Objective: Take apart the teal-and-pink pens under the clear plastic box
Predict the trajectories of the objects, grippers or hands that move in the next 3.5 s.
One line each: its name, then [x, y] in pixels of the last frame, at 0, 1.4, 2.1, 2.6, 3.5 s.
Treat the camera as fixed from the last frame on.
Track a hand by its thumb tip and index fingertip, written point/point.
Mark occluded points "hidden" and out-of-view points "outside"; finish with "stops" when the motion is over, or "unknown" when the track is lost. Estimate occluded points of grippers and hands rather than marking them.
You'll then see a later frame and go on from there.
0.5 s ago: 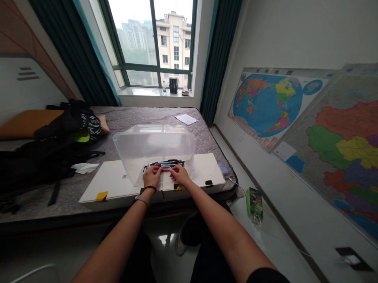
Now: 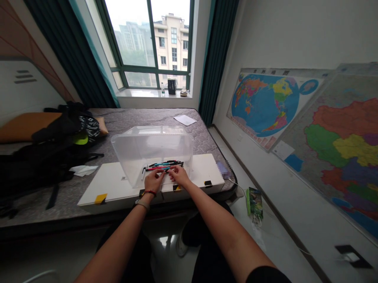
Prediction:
left hand: [165, 172]/[163, 172] [165, 173]/[164, 172] [165, 173]/[164, 172] [164, 172]/[164, 172] [152, 166]/[154, 170]
right hand: [168, 171]/[170, 169] [170, 166]/[172, 173] [170, 166]/[171, 173] [169, 166]/[171, 173] [174, 165]/[174, 168]

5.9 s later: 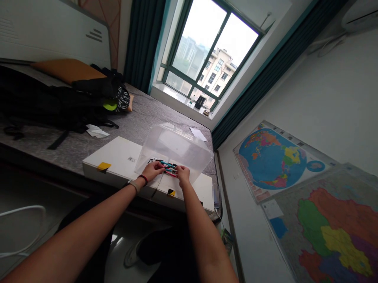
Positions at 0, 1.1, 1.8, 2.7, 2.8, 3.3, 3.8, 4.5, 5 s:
right hand: [177, 167]/[175, 168] [174, 167]/[174, 169] [171, 167]/[171, 165] [176, 167]/[176, 164] [182, 166]/[183, 162] [173, 169]/[173, 169] [170, 166]/[171, 166] [176, 160]/[176, 160] [173, 163]/[173, 164]

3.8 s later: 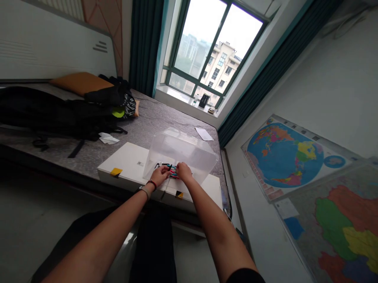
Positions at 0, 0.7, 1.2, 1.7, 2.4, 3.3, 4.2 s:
right hand: [177, 169]/[177, 169] [182, 163]/[182, 163] [179, 166]/[179, 166] [176, 168]/[176, 168] [181, 164]/[180, 166] [182, 174]/[180, 174] [175, 174]/[174, 175]

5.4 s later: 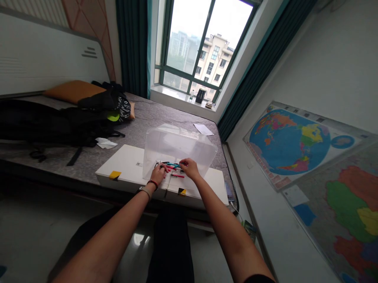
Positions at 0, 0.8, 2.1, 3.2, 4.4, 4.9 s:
pink pen: [178, 176] [178, 176] [178, 176] [175, 169] [169, 168] [169, 168]
teal pen: [174, 167] [170, 164] [173, 163] [172, 161] [167, 161] [168, 162]
left hand: [165, 169]/[166, 169] [171, 168]/[171, 166] [171, 168]/[172, 167] [171, 165]/[170, 165] [165, 165]/[166, 164] [167, 166]/[167, 165]
right hand: [181, 165]/[180, 163] [170, 156]/[171, 157] [173, 157]/[172, 158] [179, 171]/[175, 169] [175, 170]/[173, 172] [174, 170]/[172, 170]

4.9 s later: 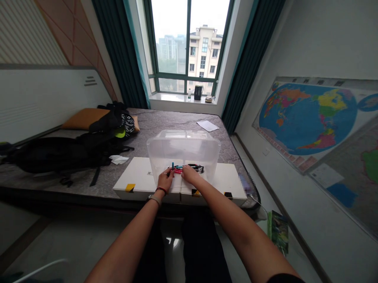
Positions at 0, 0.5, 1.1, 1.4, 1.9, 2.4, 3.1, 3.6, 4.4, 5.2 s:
right hand: [183, 173]/[181, 173] [176, 161]/[177, 162] [174, 163]/[174, 163] [184, 160]/[182, 159] [182, 178]/[181, 178] [182, 171]/[180, 170] [176, 163]/[173, 163] [168, 176]/[166, 173] [183, 163]/[181, 161] [189, 169]/[189, 169]

